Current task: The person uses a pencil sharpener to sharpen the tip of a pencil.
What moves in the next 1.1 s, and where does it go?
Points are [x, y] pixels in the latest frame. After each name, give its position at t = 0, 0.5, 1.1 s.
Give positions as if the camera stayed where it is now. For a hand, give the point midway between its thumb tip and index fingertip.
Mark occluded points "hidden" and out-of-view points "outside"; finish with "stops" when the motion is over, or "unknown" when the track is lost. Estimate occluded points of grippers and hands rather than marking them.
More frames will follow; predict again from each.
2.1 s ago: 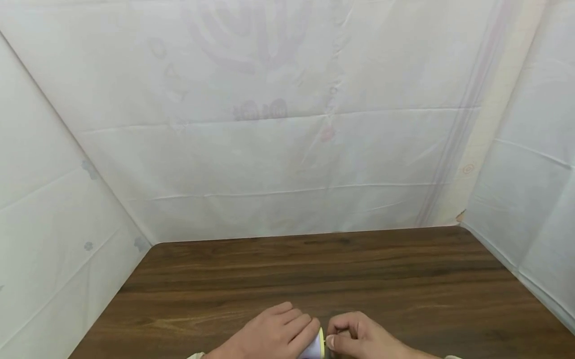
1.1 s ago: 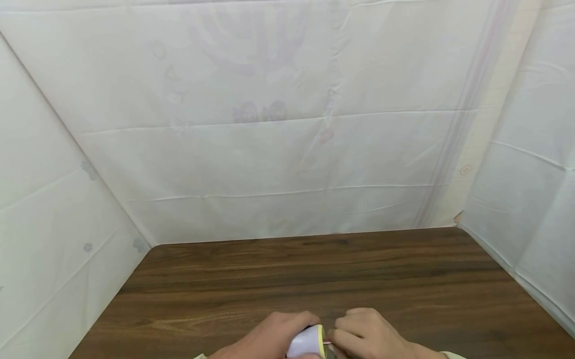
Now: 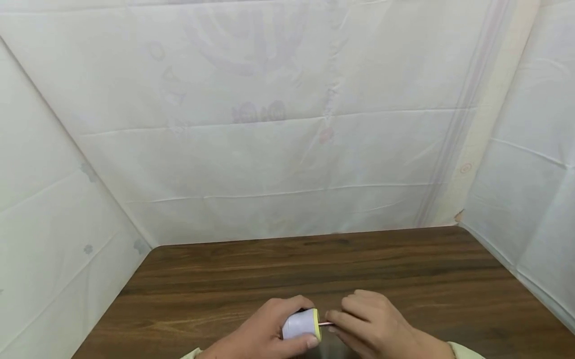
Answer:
lavender pencil sharpener with yellow rim: [301, 325] [307, 335] [317, 344]
red pencil: [329, 324] [331, 339] hidden
left hand: [310, 331] [315, 343] [318, 338]
right hand: [319, 328] [328, 342] [332, 341]

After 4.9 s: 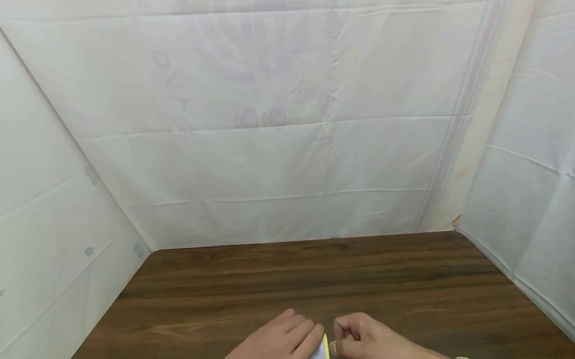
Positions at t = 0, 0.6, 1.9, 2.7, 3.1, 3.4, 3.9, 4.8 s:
lavender pencil sharpener with yellow rim: [319, 352] [302, 334] [317, 351] [305, 347] [306, 348] [315, 348] [303, 332] [302, 342]
red pencil: [328, 344] [325, 331] hidden [330, 354] [327, 352] [331, 342] [339, 327] [326, 349]
left hand: [319, 355] [311, 338] [317, 353] outside outside [317, 352] [314, 337] [312, 351]
right hand: [332, 350] [318, 337] [331, 351] [339, 356] outside [331, 347] [319, 337] [326, 354]

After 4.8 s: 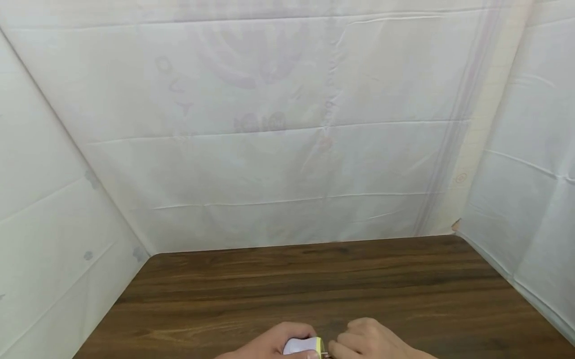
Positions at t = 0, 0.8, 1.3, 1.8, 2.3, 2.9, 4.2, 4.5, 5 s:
lavender pencil sharpener with yellow rim: [302, 347] [304, 342] [301, 339] [304, 349] [318, 352] [302, 344] [317, 353] [306, 339] [304, 347]
red pencil: [326, 354] [339, 334] [325, 346] [327, 354] [328, 350] [328, 345] [329, 346] [340, 331] [329, 352]
left hand: [312, 356] [312, 344] [308, 348] outside [316, 349] [312, 345] [319, 349] [317, 341] [313, 353]
right hand: outside [320, 342] [321, 346] outside [332, 352] [321, 343] [330, 349] [323, 338] [329, 349]

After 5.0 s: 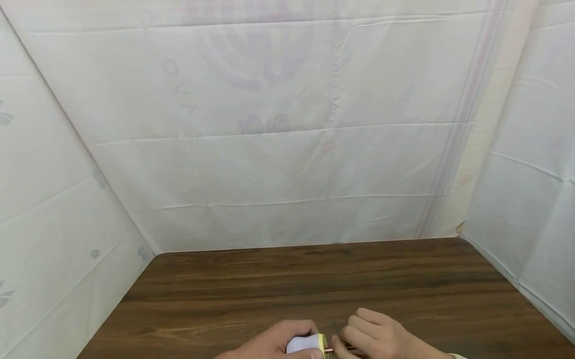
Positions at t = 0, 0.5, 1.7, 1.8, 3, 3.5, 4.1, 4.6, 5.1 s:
lavender pencil sharpener with yellow rim: [305, 345] [305, 347] [304, 340] [305, 343] [321, 356] [304, 344] [310, 351] [320, 353] [304, 338]
red pencil: [331, 350] [327, 356] [330, 339] [330, 343] [331, 357] [328, 342] [331, 357] [330, 352] [326, 334]
left hand: [315, 352] [315, 358] [314, 343] [316, 349] outside [311, 349] outside [319, 357] [312, 341]
right hand: [330, 348] outside [323, 336] [326, 340] outside [319, 342] outside outside [318, 341]

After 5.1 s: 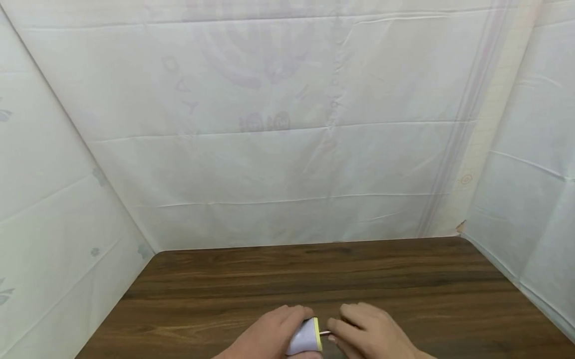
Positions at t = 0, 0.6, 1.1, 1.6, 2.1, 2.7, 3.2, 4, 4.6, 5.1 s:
lavender pencil sharpener with yellow rim: [305, 337] [309, 351] [319, 350] [304, 338] [306, 346] [322, 350] [302, 333] [307, 342] [310, 342] [306, 334]
red pencil: [327, 333] [328, 343] [329, 351] [330, 335] [331, 349] [332, 348] [336, 329] [329, 341] [341, 338] [330, 330]
left hand: [312, 340] outside [318, 351] [313, 339] [314, 356] [320, 348] [312, 338] [315, 348] [316, 345] [316, 340]
right hand: [318, 340] outside outside [324, 339] [331, 352] [339, 351] [323, 336] [324, 346] [325, 346] [325, 334]

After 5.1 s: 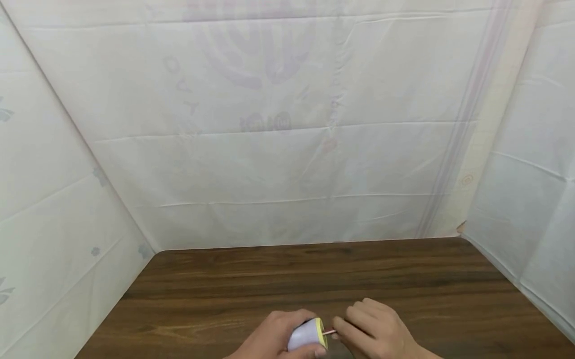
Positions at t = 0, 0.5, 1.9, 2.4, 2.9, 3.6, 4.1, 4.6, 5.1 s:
lavender pencil sharpener with yellow rim: [306, 335] [311, 348] [309, 350] [312, 350] [319, 352] [303, 345] [308, 349] [307, 344] [301, 338]
red pencil: [331, 332] [331, 347] hidden [329, 356] [330, 352] [333, 347] [340, 352] [340, 339] [325, 339]
left hand: [316, 342] [320, 355] outside [320, 357] [319, 356] [315, 351] [316, 356] [314, 348] [314, 346]
right hand: [325, 336] [327, 353] [327, 356] outside [330, 358] [324, 349] [327, 356] [323, 346] [322, 338]

